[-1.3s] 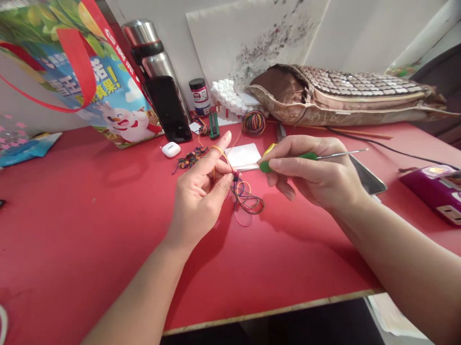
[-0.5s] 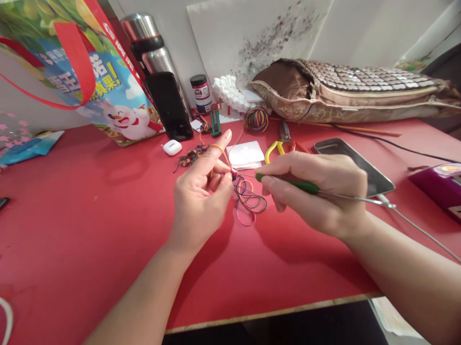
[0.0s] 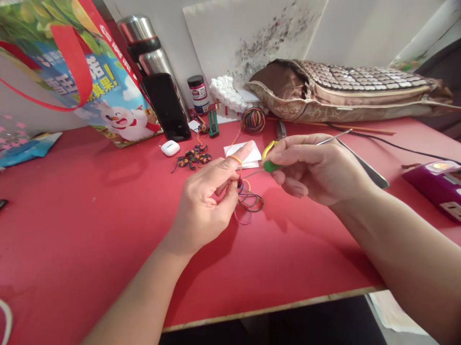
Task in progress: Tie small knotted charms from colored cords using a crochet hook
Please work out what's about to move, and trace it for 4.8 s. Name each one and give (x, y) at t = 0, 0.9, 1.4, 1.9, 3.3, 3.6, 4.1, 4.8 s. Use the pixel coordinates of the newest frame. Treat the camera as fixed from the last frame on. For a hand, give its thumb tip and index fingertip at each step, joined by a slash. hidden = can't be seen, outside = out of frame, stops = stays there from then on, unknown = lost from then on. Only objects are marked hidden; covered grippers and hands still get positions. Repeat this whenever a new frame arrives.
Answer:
green-handled crochet hook: (290, 156) (289, 156) (279, 159) (276, 157) (269, 175) (279, 168) (293, 163) (278, 165)
multicolored cord with knotted charm: (245, 196) (241, 195) (238, 192) (237, 191) (234, 197) (235, 195) (235, 197) (241, 197)
left hand: (233, 183)/(266, 153) (238, 178)/(237, 138) (230, 168)/(224, 130) (233, 167)/(226, 133) (239, 182)/(225, 133) (240, 179)/(228, 135) (230, 182)/(235, 140) (246, 175)/(234, 140)
right hand: (267, 161)/(277, 164) (269, 159)/(278, 163) (263, 159)/(268, 164) (261, 154)/(263, 159) (251, 177)/(240, 170) (260, 168)/(251, 166) (277, 161)/(266, 163) (266, 159)/(260, 163)

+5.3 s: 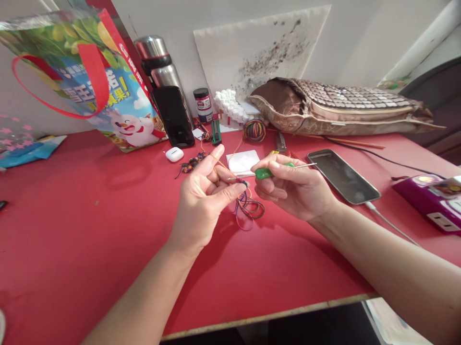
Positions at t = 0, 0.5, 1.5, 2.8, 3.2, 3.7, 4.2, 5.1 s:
green-handled crochet hook: (274, 171) (277, 171) (271, 174) (290, 172) (289, 173) (292, 172) (295, 173) (270, 181)
left hand: (250, 183)/(229, 145) (256, 187)/(241, 150) (240, 172)/(213, 144) (238, 191)/(246, 160) (239, 198)/(253, 165) (242, 195)/(253, 165) (240, 195)/(254, 168) (240, 172)/(227, 150)
right hand: (265, 165)/(259, 170) (266, 166)/(260, 173) (256, 164)/(253, 173) (276, 168)/(268, 173) (279, 167)/(268, 177) (279, 166)/(271, 176) (279, 168)/(274, 179) (254, 173)/(249, 173)

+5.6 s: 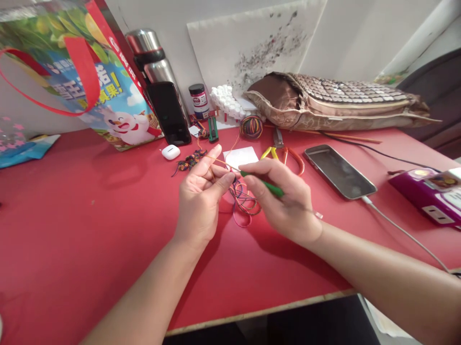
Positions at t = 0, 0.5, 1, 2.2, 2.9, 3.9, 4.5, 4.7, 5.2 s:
green-handled crochet hook: (263, 185) (270, 179) (277, 176) (272, 167) (270, 169) (274, 175) (277, 169) stops
left hand: (239, 172)/(225, 148) (233, 177)/(230, 149) (221, 182)/(231, 152) (239, 178)/(233, 154) (235, 172)/(229, 156) (219, 183)/(227, 156) (233, 186)/(237, 161) (240, 180)/(238, 157) (238, 175)/(230, 153)
right hand: (245, 179)/(240, 176) (250, 178)/(243, 176) (254, 173)/(251, 179) (260, 157)/(254, 166) (255, 159)/(251, 169) (253, 172)/(249, 177) (263, 162)/(257, 170) (263, 157)/(259, 167) (261, 155)/(257, 168)

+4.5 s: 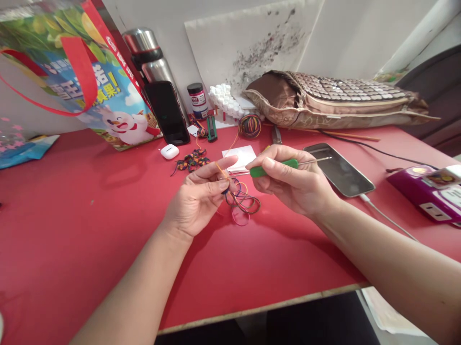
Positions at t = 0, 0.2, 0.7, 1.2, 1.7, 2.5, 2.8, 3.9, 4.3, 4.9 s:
green-handled crochet hook: (274, 168) (273, 165) (273, 165) (262, 182) (278, 167) (280, 167) (276, 167) (273, 167) stops
left hand: (231, 185)/(235, 160) (238, 178)/(235, 156) (236, 174)/(228, 152) (235, 174)/(230, 155) (223, 183)/(230, 158) (222, 188)/(236, 164) (234, 186)/(237, 163) (253, 189)/(242, 154) (241, 176)/(233, 157) (241, 177)/(236, 162)
right hand: (260, 160)/(255, 169) (259, 155)/(256, 166) (258, 153)/(254, 166) (243, 180)/(235, 174) (262, 159)/(259, 171) (264, 161)/(263, 171) (260, 159)/(257, 171) (241, 170)/(245, 179) (239, 162)/(247, 177) (242, 162)/(245, 176)

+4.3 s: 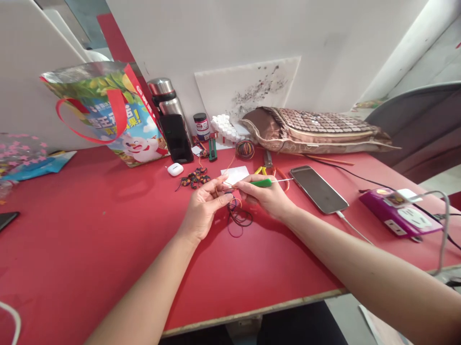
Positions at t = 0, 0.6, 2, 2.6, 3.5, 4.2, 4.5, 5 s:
left hand: (236, 194)/(231, 178) (237, 195)/(233, 181) (236, 195)/(233, 180) (235, 195)/(232, 180) (232, 193)/(226, 173) (220, 186)/(223, 180) (211, 184)/(211, 182) (244, 198)/(225, 203)
right hand: (235, 183)/(242, 194) (237, 183)/(241, 194) (233, 194)/(236, 190) (236, 193)/(239, 188) (237, 190)/(240, 186) (242, 185)/(244, 181) (243, 187)/(243, 182) (240, 193)/(241, 190)

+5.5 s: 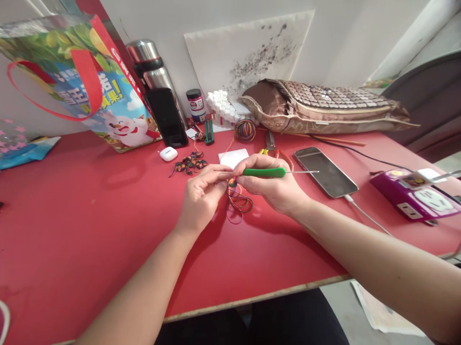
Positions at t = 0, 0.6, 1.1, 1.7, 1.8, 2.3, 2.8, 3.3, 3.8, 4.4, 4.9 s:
green-handled crochet hook: (263, 172) (261, 179) (261, 184) (264, 180) (264, 181) (270, 190) (265, 190) (266, 181) (260, 172) (262, 172) (263, 168)
left hand: (232, 181)/(240, 178) (236, 176)/(230, 166) (234, 179)/(226, 163) (238, 181)/(229, 167) (239, 181)/(230, 169) (247, 191)/(241, 177) (238, 185)/(234, 169) (238, 183)/(231, 168) (237, 186)/(232, 171) (241, 187)/(238, 176) (243, 187)/(239, 171)
right hand: (236, 180)/(238, 176) (233, 178)/(232, 177) (238, 179)/(225, 178) (237, 173)/(228, 173) (236, 177)/(228, 177) (238, 185)/(227, 185) (240, 187)/(227, 183) (235, 180)/(245, 181) (245, 165)/(239, 168) (251, 157)/(246, 174) (253, 149)/(248, 169)

